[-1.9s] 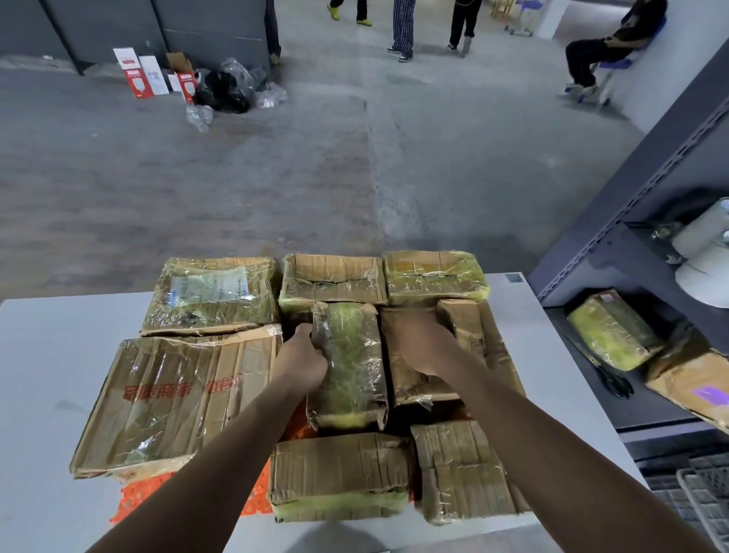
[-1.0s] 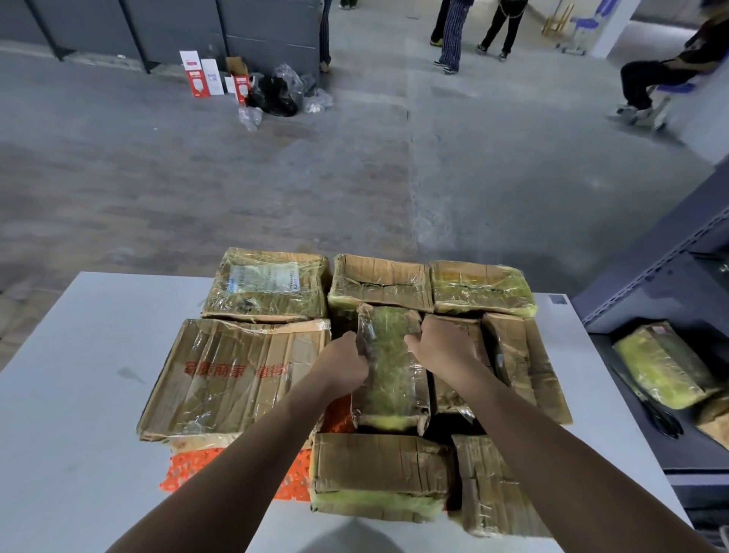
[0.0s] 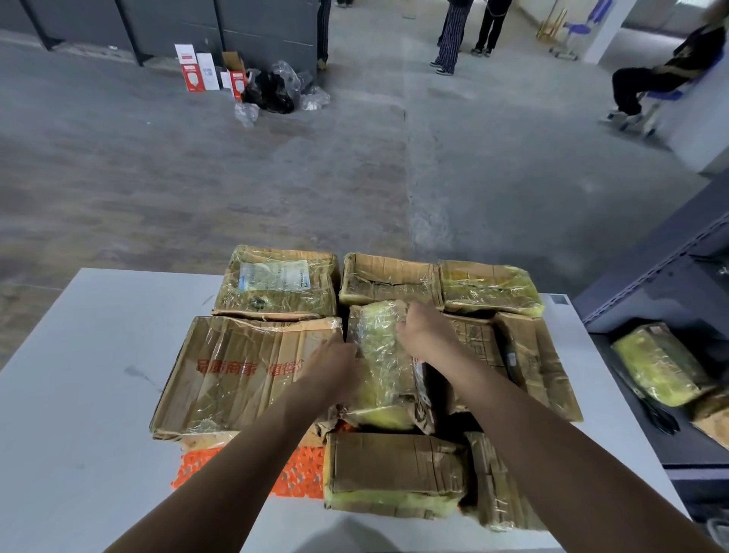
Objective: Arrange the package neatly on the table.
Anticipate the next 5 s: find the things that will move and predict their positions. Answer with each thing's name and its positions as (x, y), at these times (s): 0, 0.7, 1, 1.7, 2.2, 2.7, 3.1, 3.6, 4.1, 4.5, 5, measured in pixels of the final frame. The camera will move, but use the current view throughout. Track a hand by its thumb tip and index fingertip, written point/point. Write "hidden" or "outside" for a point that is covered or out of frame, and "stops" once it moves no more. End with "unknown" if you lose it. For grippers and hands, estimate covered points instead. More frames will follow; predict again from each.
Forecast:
large cardboard box with red print: (245, 376) (245, 376) (247, 376) (272, 378) (269, 377) (249, 378) (211, 380) (204, 383) (230, 385) (245, 386) (259, 386)
box with yellow tape stripe: (385, 365) (406, 364) (401, 366) (397, 352) stops
narrow corrugated box with yellow side: (394, 472) (394, 472) (394, 472) (394, 472) (394, 472) (385, 476) (381, 487) (354, 416) (353, 380) stops
left hand: (360, 353)/(359, 359) (364, 353)/(368, 336) (316, 344)/(322, 349) (235, 367)/(209, 332) (220, 368)/(209, 336) (335, 438)/(348, 400) (295, 439)/(302, 408) (248, 388)/(251, 363) (174, 381)/(143, 363) (193, 381)/(166, 363) (180, 376)/(179, 352)
right hand: (411, 326)/(405, 312) (432, 332)/(427, 313) (375, 337)/(371, 336) (337, 345)/(345, 336) (339, 361)/(335, 345) (353, 494)/(355, 442) (353, 493)/(344, 438) (324, 375)/(365, 337) (327, 339)/(365, 317) (333, 346)/(367, 322) (342, 348)/(367, 327)

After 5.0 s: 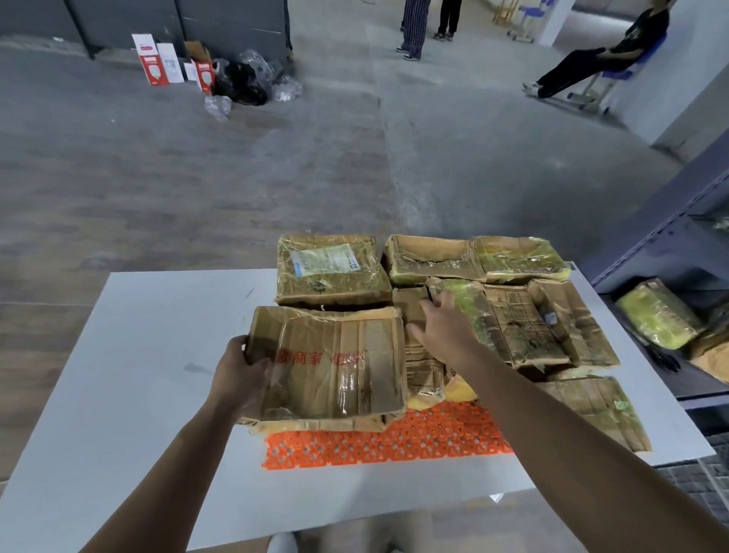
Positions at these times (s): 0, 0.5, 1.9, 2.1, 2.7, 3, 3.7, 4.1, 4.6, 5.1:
large cardboard box with red print: (328, 367) (327, 352) (321, 359) (321, 359) (333, 356) (334, 355) (314, 350) stops
narrow corrugated box with yellow side: (421, 351) (421, 348) (429, 336) stops
flat brown box with green mark: (598, 413) (598, 413) (598, 413) (598, 413) (598, 413) (598, 413) (598, 413) (598, 413) (598, 413) (623, 424)
left hand: (263, 362)/(254, 341) (270, 349)/(256, 334) (299, 262)/(290, 267) (296, 261)/(281, 263) (290, 292)/(285, 303) (285, 293)/(265, 294) (476, 417)/(487, 351) (456, 397)/(484, 341) (467, 390)/(482, 340) (593, 458)/(577, 396)
right hand: (408, 322)/(425, 302) (408, 325)/(424, 307) (397, 259)/(396, 246) (396, 259)/(395, 245) (360, 288)/(367, 261) (375, 281)/(379, 257) (514, 343)/(514, 320) (575, 342)/(593, 312) (577, 343)/(588, 329) (606, 374)/(616, 369)

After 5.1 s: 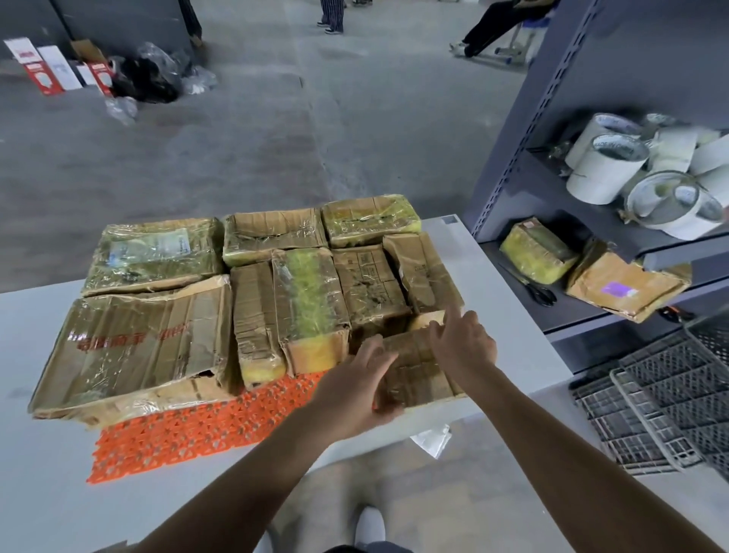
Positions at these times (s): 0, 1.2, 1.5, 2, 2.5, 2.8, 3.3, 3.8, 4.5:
narrow corrugated box with yellow side: (256, 322) (249, 308) (251, 313) (252, 309) (252, 302) (262, 299) stops
left hand: (402, 406)/(395, 348) (281, 350)/(282, 332) (258, 367)/(262, 338) (258, 362)/(268, 325) (263, 357)/(269, 321) (279, 328)/(271, 298) (323, 303)/(322, 284) (336, 277)/(333, 266) (282, 346)/(285, 325)
right hand: (433, 320)/(448, 314) (356, 320)/(351, 315) (342, 326)/(337, 321) (348, 327)/(341, 309) (417, 289)/(415, 278) (440, 283)/(446, 268) (430, 250)/(436, 251) (411, 240)/(414, 240) (410, 254)/(418, 230)

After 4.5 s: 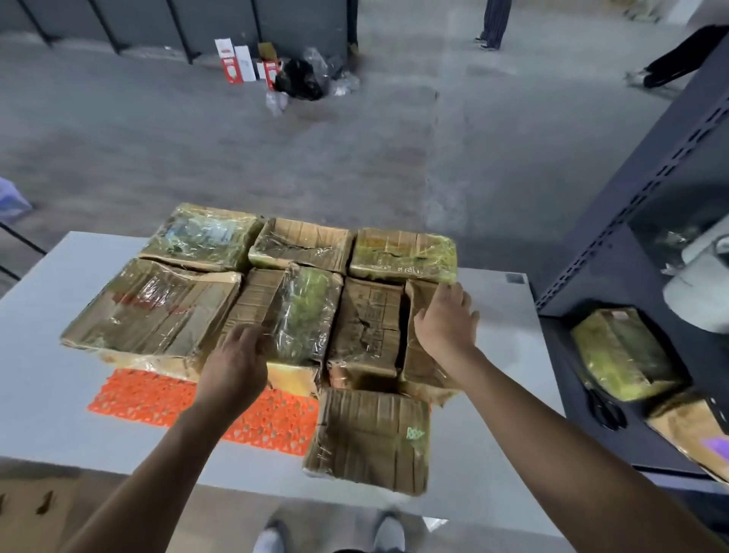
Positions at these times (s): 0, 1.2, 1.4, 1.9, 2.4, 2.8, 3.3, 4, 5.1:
box with yellow tape stripe: (302, 324) (302, 324) (302, 324) (302, 324) (302, 324) (297, 316) (273, 308) (259, 303) (254, 308)
narrow corrugated box with yellow side: (251, 314) (208, 378) (208, 386) (214, 415) (222, 413) (236, 391) stops
small worn brown box: (367, 331) (367, 331) (367, 331) (367, 331) (367, 331) (367, 331) (367, 331) (364, 322) (331, 323)
left hand: (249, 359)/(263, 340) (217, 453)/(216, 431) (190, 415)/(198, 397) (188, 420)/(195, 410) (212, 414)/(209, 407) (253, 333)/(254, 316) (232, 326)/(234, 317) (286, 348)/(279, 297) (299, 331)/(298, 295)
right hand: (424, 308)/(446, 284) (267, 370)/(273, 357) (219, 394)/(239, 386) (224, 434)/(246, 367) (227, 398)/(248, 382) (314, 331)/(325, 338) (288, 325)/(298, 315) (325, 345)/(369, 309) (331, 308)/(348, 305)

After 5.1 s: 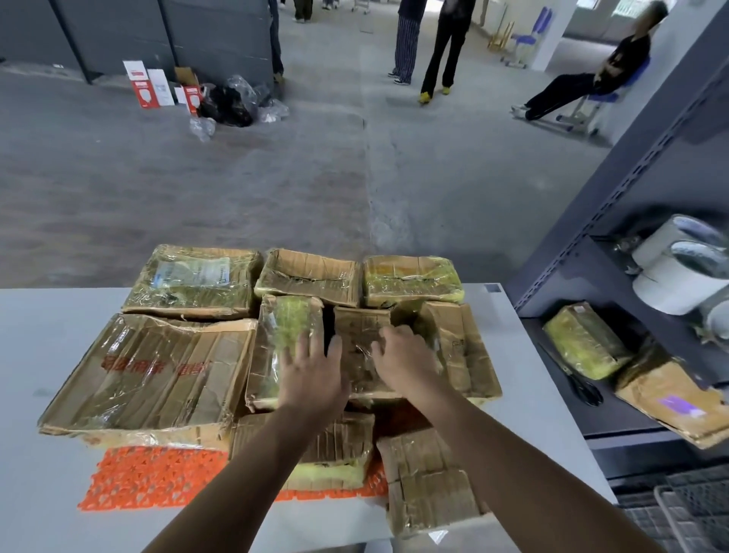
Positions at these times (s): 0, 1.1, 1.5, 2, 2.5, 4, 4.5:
narrow brown taped box: (459, 349) (426, 348) (427, 347) (424, 349) (441, 323) (408, 285) (407, 281)
box wrapped in yellow tape: (412, 279) (412, 279) (409, 278) (407, 281) (452, 264) (493, 321) (465, 339)
left hand: (348, 367)/(336, 331) (430, 353)/(413, 317) (427, 364)/(418, 329) (420, 356)/(414, 334) (424, 313)/(432, 306) (403, 302)/(406, 253) (394, 293)/(397, 267)
right hand: (372, 339)/(381, 334) (458, 317)/(458, 309) (449, 307)/(435, 259) (438, 305)/(406, 256) (465, 295)/(468, 249) (489, 340)/(523, 304) (448, 362)/(492, 325)

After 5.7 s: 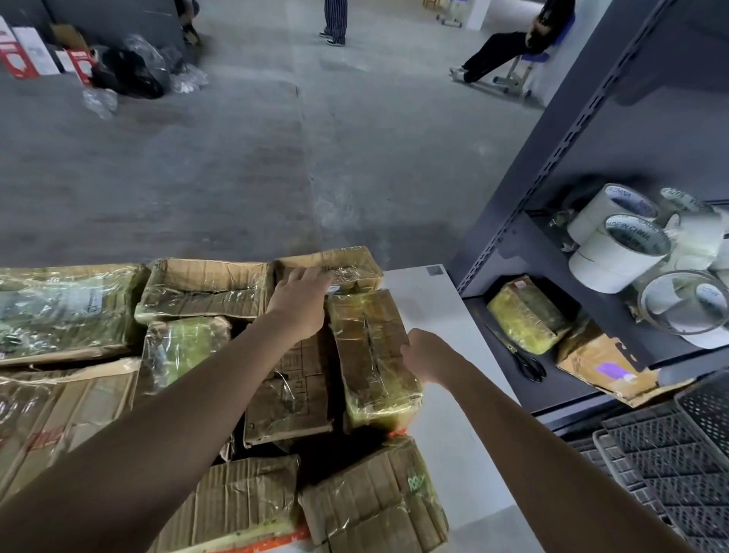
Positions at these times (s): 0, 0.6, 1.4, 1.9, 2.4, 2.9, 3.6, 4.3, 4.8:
large cardboard box with red print: (55, 422) (55, 422) (55, 422) (55, 422) (55, 422) (55, 422) (55, 422) (55, 422) outside
small worn brown box: (290, 388) (290, 388) (287, 376) (292, 374) (285, 369) stops
narrow brown taped box: (336, 274) (335, 274) (329, 277) (318, 277) (322, 278) (322, 277) (307, 282) stops
taped box with white label: (66, 312) (66, 312) (66, 312) (66, 312) (66, 312) (66, 312) (60, 311) (53, 311) (49, 312)
left hand: (312, 303)/(331, 267) (310, 294)/(329, 270) (302, 433)/(301, 373) (284, 377)/(289, 341) (242, 312)/(237, 285) (233, 312)/(236, 287) (27, 324)/outside outside outside
right hand: (407, 345)/(411, 354) (388, 319)/(401, 317) (370, 301)/(378, 296) (317, 280)/(323, 242) (312, 297)/(293, 265) (282, 304)/(282, 271) (165, 313)/(179, 291) (132, 332)/(163, 304) (134, 332)/(164, 300)

